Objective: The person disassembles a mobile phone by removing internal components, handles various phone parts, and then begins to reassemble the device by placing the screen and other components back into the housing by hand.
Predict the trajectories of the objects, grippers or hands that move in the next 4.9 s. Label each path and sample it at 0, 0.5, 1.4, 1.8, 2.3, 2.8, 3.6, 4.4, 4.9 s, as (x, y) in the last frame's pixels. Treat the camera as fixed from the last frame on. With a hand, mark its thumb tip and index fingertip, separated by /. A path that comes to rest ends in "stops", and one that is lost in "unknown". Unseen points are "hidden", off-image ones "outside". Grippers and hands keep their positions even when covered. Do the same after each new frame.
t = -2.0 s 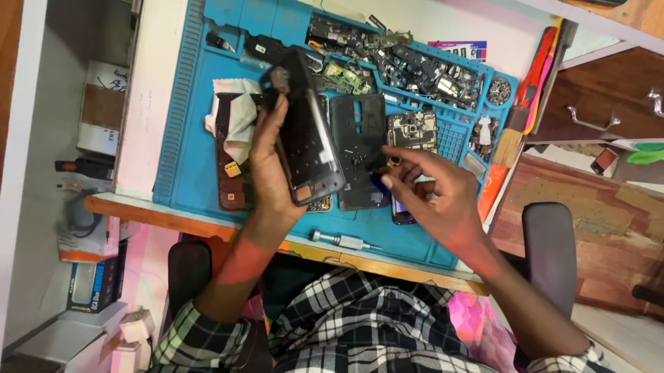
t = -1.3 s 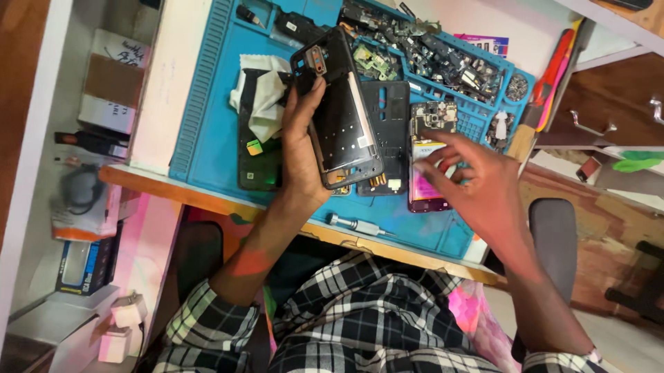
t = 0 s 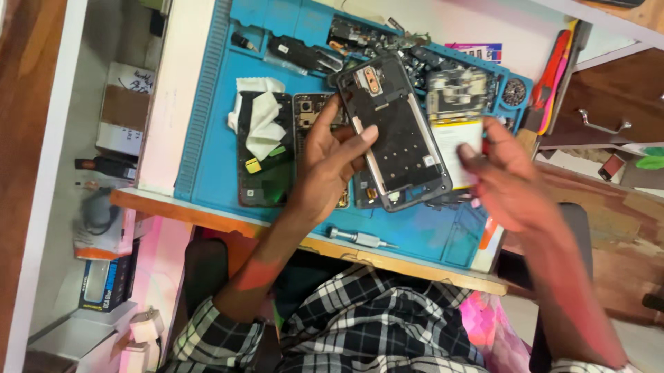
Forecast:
black phone housing frame: (392, 132) (421, 149) (407, 129) (422, 142) (426, 147) (421, 148) (398, 166) (454, 193) (451, 194)
phone body with screen and Oppo battery: (456, 132) (456, 135) (441, 147) (455, 142) hidden hidden hidden (456, 182) (454, 184)
left hand: (369, 133)/(362, 85) (402, 168)/(390, 109) (382, 139)/(362, 88) (397, 151)/(384, 104) (404, 159)/(393, 112) (409, 162)/(385, 86) (366, 118)/(384, 116) (436, 200)/(437, 178) (436, 202)/(433, 184)
right hand: (469, 156)/(459, 128) (488, 140)/(455, 120) (465, 160)/(447, 138) (455, 160)/(442, 136) (473, 151)/(443, 135) (453, 159)/(433, 135) (421, 183)/(407, 156) (488, 183)/(464, 161) (487, 183)/(467, 174)

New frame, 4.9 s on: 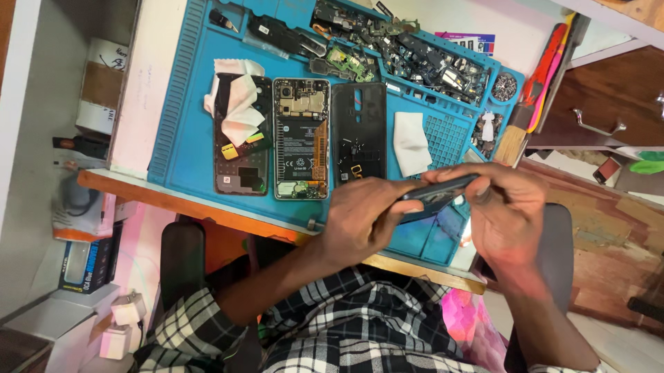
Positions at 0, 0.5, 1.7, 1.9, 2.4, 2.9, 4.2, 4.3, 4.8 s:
black phone housing frame: (436, 197) (442, 197) (423, 184) (421, 183) (381, 148) (377, 168) (434, 144) (436, 150) (386, 167)
phone body with screen and Oppo battery: (439, 188) (442, 193) hidden hidden hidden (382, 165) hidden hidden (389, 164)
left hand: (420, 205)/(418, 186) (424, 221)/(420, 198) (399, 179)/(401, 154) (398, 176)/(402, 149) (333, 131)/(332, 87) (380, 169)/(344, 90) (405, 206)/(338, 75) (406, 211)/(354, 83) (391, 190)/(330, 92)
right hand: (472, 188)/(453, 178) (477, 191)/(456, 183) (456, 178)/(441, 162) (450, 174)/(439, 157) (432, 216)/(422, 162) (402, 252)/(394, 165) (508, 184)/(447, 138) (515, 185)/(443, 138) (446, 209)/(393, 174)

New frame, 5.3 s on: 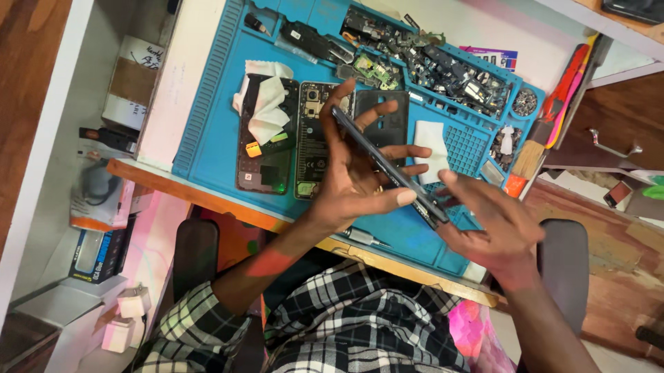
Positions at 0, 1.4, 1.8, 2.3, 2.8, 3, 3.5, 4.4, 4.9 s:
black phone housing frame: (389, 168) (391, 185) (386, 167) (320, 117) (394, 177) (396, 179) (398, 183) (356, 135) (368, 133)
phone body with screen and Oppo battery: (393, 165) (384, 184) (378, 165) (317, 120) (384, 176) (384, 176) (385, 179) (320, 133) (333, 130)
small blue pry pick: hidden hidden (409, 216) (394, 179) hidden hidden hidden hidden hidden
left hand: (405, 193)/(349, 86) (399, 224)/(374, 102) (393, 207)/(369, 88) (342, 152)/(269, 43) (406, 214)/(373, 105) (411, 219)/(378, 112) (415, 217)/(386, 119) (353, 166)/(299, 94) (358, 167)/(319, 99)
right hand: (438, 204)/(451, 173) (412, 209)/(420, 178) (409, 191)/(419, 153) (418, 173)/(396, 151) (405, 208)/(399, 164) (407, 210)/(405, 173) (410, 208)/(407, 194) (379, 159)/(379, 144) (377, 150)/(385, 140)

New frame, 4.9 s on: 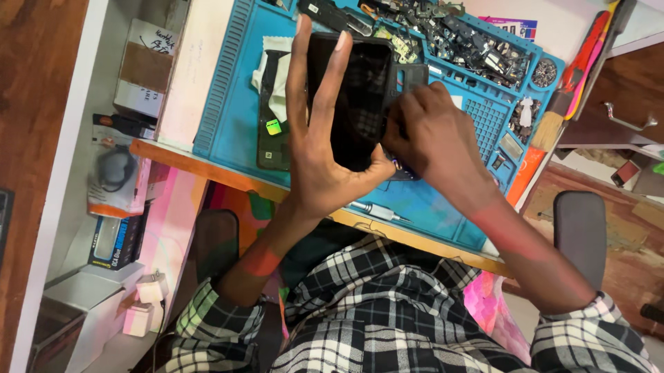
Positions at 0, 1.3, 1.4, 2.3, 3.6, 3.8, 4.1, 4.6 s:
black phone housing frame: (387, 106) (407, 125) (413, 122) (411, 121) (421, 133) (424, 135) (418, 133) (422, 143)
phone body with screen and Oppo battery: (351, 104) (384, 120) (387, 121) (384, 120) (397, 134) (402, 134) (395, 131) (402, 139)
left hand: (378, 140)/(342, 65) (404, 166)/(391, 74) (406, 166)/(395, 75) (402, 165)/(392, 77) (407, 180)/(404, 83) (407, 180)/(404, 80) (404, 179)/(401, 77) (407, 189)/(416, 92)
right hand: (395, 126)/(402, 115) (425, 113)/(417, 104) (426, 113)/(419, 106) (435, 112)/(416, 112) (427, 131)/(430, 142) (438, 112)/(425, 130) (439, 102)/(430, 81) (443, 117)/(431, 92)

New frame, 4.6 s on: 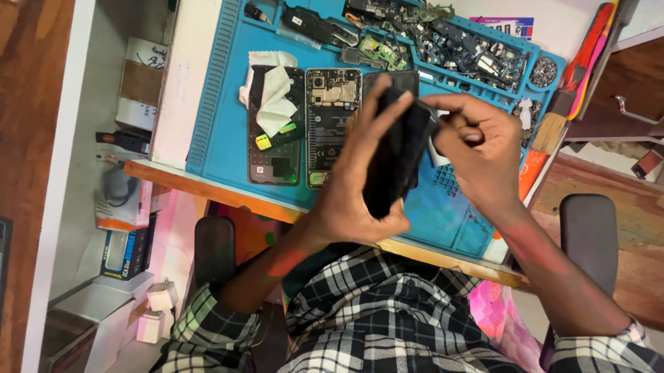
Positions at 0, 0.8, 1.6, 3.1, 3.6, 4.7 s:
black phone housing frame: (415, 155) (424, 157) (422, 158) (389, 134) (382, 133) (395, 122)
phone body with screen and Oppo battery: (395, 152) (399, 152) (401, 154) (359, 133) (353, 133) (359, 124)
left hand: (401, 203)/(403, 109) (406, 197)/(408, 114) (398, 197)/(413, 116) (386, 178)/(355, 85) (383, 176)/(347, 83) (396, 157)/(328, 78)
right hand: (438, 128)/(424, 103) (443, 127)/(433, 112) (438, 130)/(429, 109) (427, 143)/(415, 70) (427, 129)/(420, 112) (414, 141)/(418, 120)

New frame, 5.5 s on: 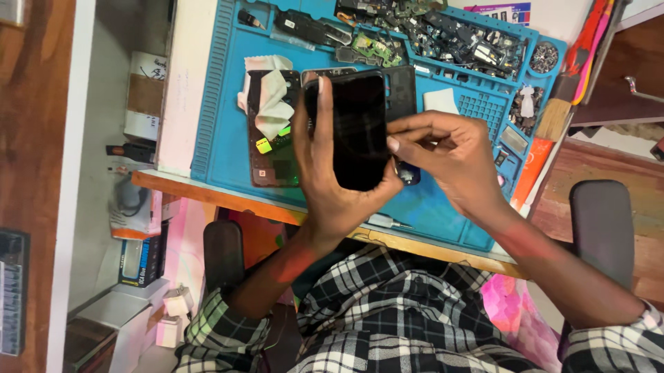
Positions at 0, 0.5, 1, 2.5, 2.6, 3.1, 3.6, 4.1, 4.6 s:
black phone housing frame: (386, 130) (392, 139) (396, 139) (338, 150) (337, 147) (360, 125) (342, 145) (344, 163) (351, 156)
phone body with screen and Oppo battery: (352, 132) (357, 140) (362, 140) (326, 154) (326, 153) (337, 147) (347, 143) (352, 150) (358, 143)
left hand: (389, 162)/(322, 94) (392, 165)/(330, 99) (394, 163)/(336, 96) (362, 171)/(305, 70) (356, 174)/(293, 78) (342, 159)/(276, 63) (335, 142)/(314, 76) (338, 159)/(322, 69) (320, 134)/(310, 64)
right hand: (395, 146)/(389, 126) (398, 154)/(395, 134) (398, 142)/(401, 129) (421, 113)/(421, 108) (424, 101)/(418, 93) (395, 187)/(393, 94) (388, 186)/(373, 188) (383, 194)/(369, 197) (388, 189)/(378, 184)

